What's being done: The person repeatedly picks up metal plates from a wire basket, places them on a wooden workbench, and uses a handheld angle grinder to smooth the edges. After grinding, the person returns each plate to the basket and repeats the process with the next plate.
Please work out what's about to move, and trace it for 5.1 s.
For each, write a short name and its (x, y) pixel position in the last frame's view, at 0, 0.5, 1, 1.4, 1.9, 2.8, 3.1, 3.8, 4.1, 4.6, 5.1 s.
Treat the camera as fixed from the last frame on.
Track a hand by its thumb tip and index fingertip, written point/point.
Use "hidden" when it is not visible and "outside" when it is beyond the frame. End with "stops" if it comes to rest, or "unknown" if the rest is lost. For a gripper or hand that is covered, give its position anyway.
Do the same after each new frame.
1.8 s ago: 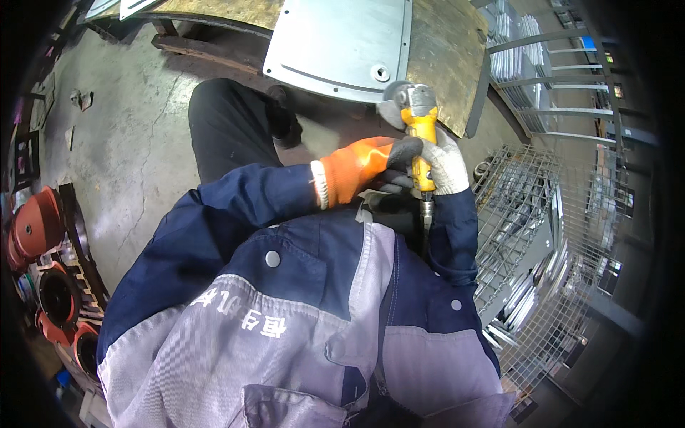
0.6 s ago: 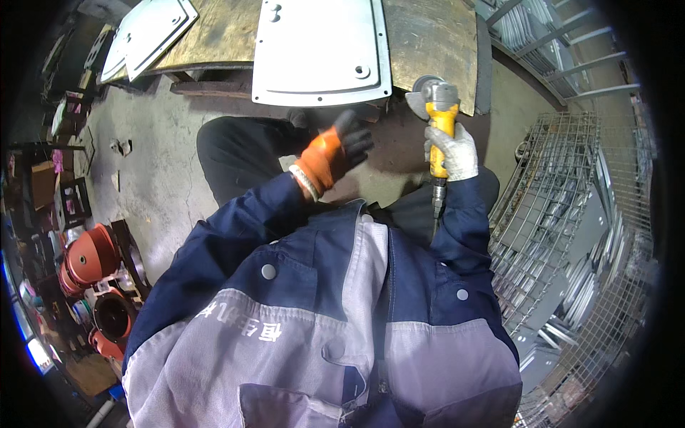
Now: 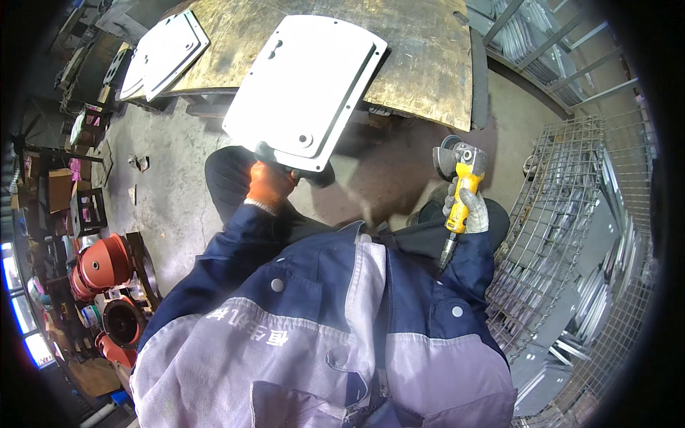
yellow angle grinder: (467, 180) (457, 189) (319, 141) (300, 139) (365, 136) (295, 158) (306, 157) (364, 159) (352, 158) (292, 159) (327, 158)
grey metal plate: (306, 91) (338, 76) stops
left hand: (289, 150)/(285, 141) (234, 89)/(255, 94) (267, 159)/(297, 160) (283, 160)/(302, 164) (352, 169)/(371, 158) (312, 199)/(308, 174) (322, 199)/(315, 173) (371, 187)/(371, 192) (370, 195)/(366, 184) (327, 193)/(312, 161) (357, 198)/(354, 172)
right hand: (464, 191)/(457, 178) (459, 206)/(447, 186) (313, 161)/(319, 151) (302, 154)/(308, 147) (365, 154)/(367, 141) (301, 177)/(304, 163) (309, 174)/(314, 161) (365, 179)/(368, 160) (361, 183)/(360, 157) (307, 176)/(305, 162) (344, 179)/(339, 152)

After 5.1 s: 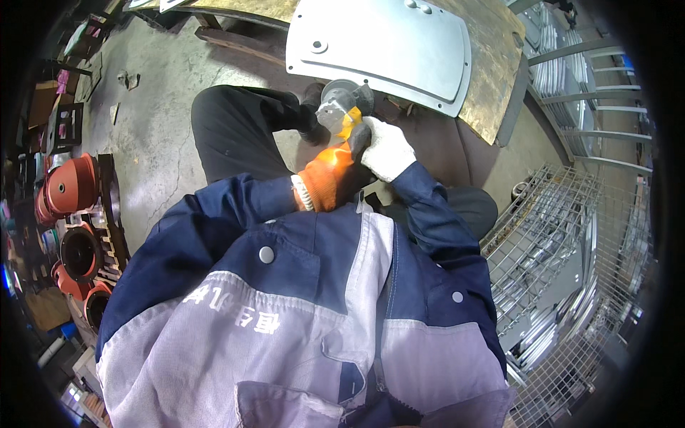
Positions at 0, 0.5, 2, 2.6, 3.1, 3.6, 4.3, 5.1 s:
yellow angle grinder: (349, 122) (394, 132) (504, 212) (467, 197) (375, 108) (383, 106) (418, 127) (431, 142)
grey metal plate: (380, 45) (380, 45) (360, 48) (382, 36) stops
left hand: (369, 173)/(374, 146) (397, 183)/(410, 158) (354, 83)/(363, 93) (284, 66)/(304, 71) (358, 150)/(380, 143) (377, 130)/(403, 142) (415, 147)/(428, 164) (434, 158)/(433, 176)
right hand: (360, 149)/(362, 119) (392, 161)/(404, 129) (504, 222)/(497, 202) (466, 217)/(458, 189) (366, 124)/(369, 110) (381, 126)/(381, 113) (412, 151)/(413, 129) (421, 166)/(425, 139)

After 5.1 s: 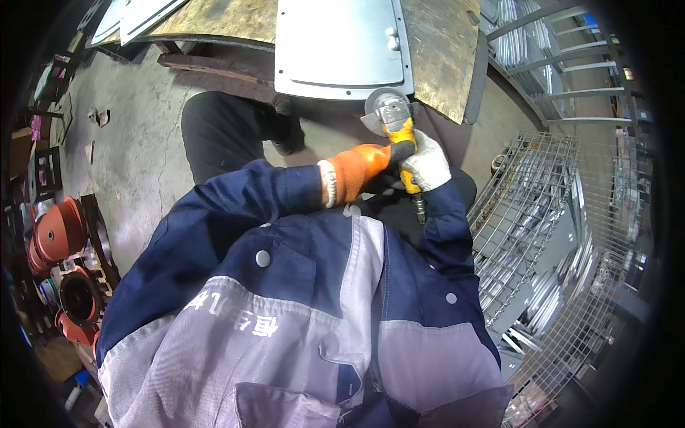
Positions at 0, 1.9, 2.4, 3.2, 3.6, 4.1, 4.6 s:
yellow angle grinder: (400, 133) (412, 170) (438, 180) (439, 231) (446, 257) (479, 238) (485, 230)
grey metal plate: (340, 41) (319, 32) outside outside outside stops
grey metal plate: hidden hidden hidden (552, 235) (552, 235) (549, 231) (540, 221)
left hand: (406, 148)/(408, 165) (254, 67)/(270, 59) (248, 25)/(257, 20) outside (559, 171)/(567, 160) (569, 194)/(571, 193) (557, 195)/(562, 184)
right hand: (395, 157)/(395, 131) (411, 189)/(400, 172) (439, 196)/(427, 181) (434, 238)/(429, 220) (435, 262)/(430, 251) (476, 243)/(472, 233) (481, 239)/(474, 230)

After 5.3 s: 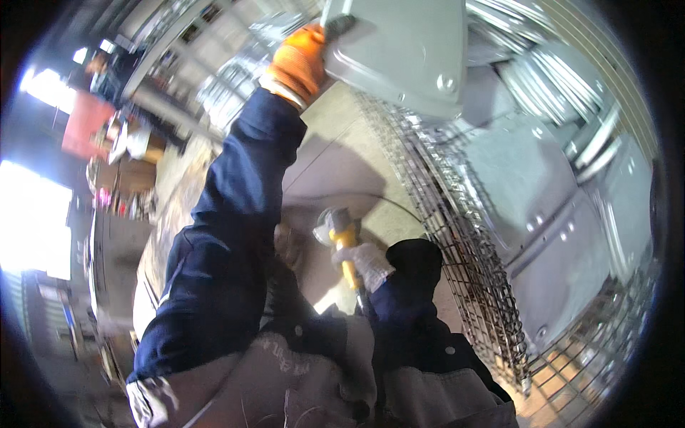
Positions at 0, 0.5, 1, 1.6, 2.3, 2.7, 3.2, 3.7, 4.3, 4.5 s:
yellow angle grinder: (344, 240) (342, 245) (298, 287) (230, 327) (258, 310) (263, 291) (215, 304) (230, 301) (252, 290) (269, 268)
grey metal plate: (398, 48) (195, 218) (218, 265) stops
left hand: (329, 55)/(335, 31) (192, 271)/(174, 253) (201, 313)/(203, 305) (225, 341)/(245, 331) (251, 324)/(269, 315) (251, 304)/(278, 305) (213, 310)/(231, 299) (232, 305)/(250, 294) (245, 305)/(273, 295) (263, 299)/(282, 281)
right hand: (336, 258)/(339, 259) (337, 260)/(335, 254) (301, 303)/(300, 292) (242, 337)/(242, 328) (273, 320)/(270, 310) (274, 299)/(276, 287) (218, 315)/(222, 306) (228, 316)/(232, 303) (255, 302)/(261, 288) (277, 277)/(282, 266)

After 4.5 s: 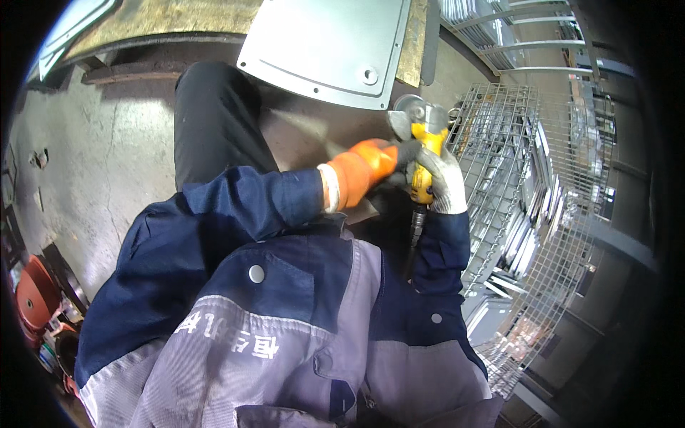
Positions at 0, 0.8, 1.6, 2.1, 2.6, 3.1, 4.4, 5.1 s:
yellow angle grinder: (428, 141) (404, 168) (226, 70) (228, 56) (387, 105) (183, 84) (332, 109) (347, 99)
grey metal plate: (330, 41) outside (272, 3) stops
left hand: (406, 160)/(404, 152) (219, 37)/(224, 37) (197, 111)/(242, 96) (215, 74)/(248, 73) (382, 114)/(383, 131) (179, 97)/(207, 92) (335, 126)/(335, 127) (352, 121)/(347, 117)
right hand: (419, 153)/(418, 144) (403, 180)/(392, 167) (222, 86)/(228, 77) (232, 69)/(235, 67) (375, 107)/(373, 102) (186, 97)/(195, 87) (332, 120)/(335, 110) (341, 113)/(341, 104)

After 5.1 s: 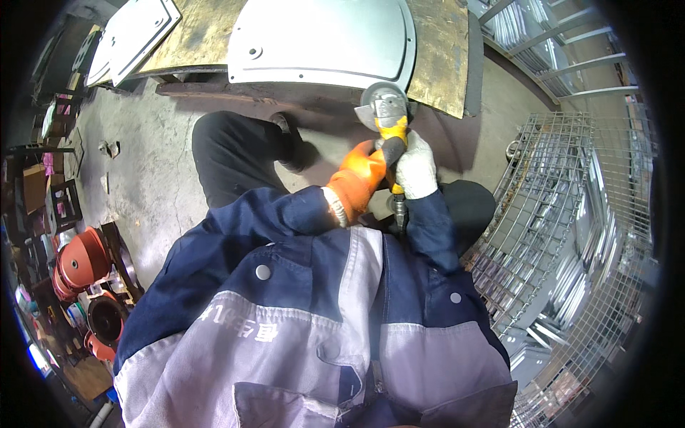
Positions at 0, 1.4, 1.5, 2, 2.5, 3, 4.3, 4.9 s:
yellow angle grinder: (392, 131) (477, 178) (472, 177) (380, 137) (326, 124) (434, 124) (464, 152) (452, 157)
grey metal plate: (323, 36) (325, 44) (330, 41) (327, 50) (327, 50) (327, 50) (327, 50) (284, 46)
left hand: (394, 151)/(393, 147) (291, 66)/(292, 60) (281, 47)/(285, 51) (325, 179)/(348, 172) (321, 153)/(352, 153) (426, 135)/(440, 159) (368, 118)/(380, 116) (227, 90)/(246, 97)
right hand: (386, 143)/(388, 135) (480, 189)/(467, 169) (476, 189)/(462, 170) (373, 163)/(372, 142) (330, 140)/(327, 129) (426, 137)/(426, 123) (453, 158)/(451, 146) (449, 170)/(439, 152)

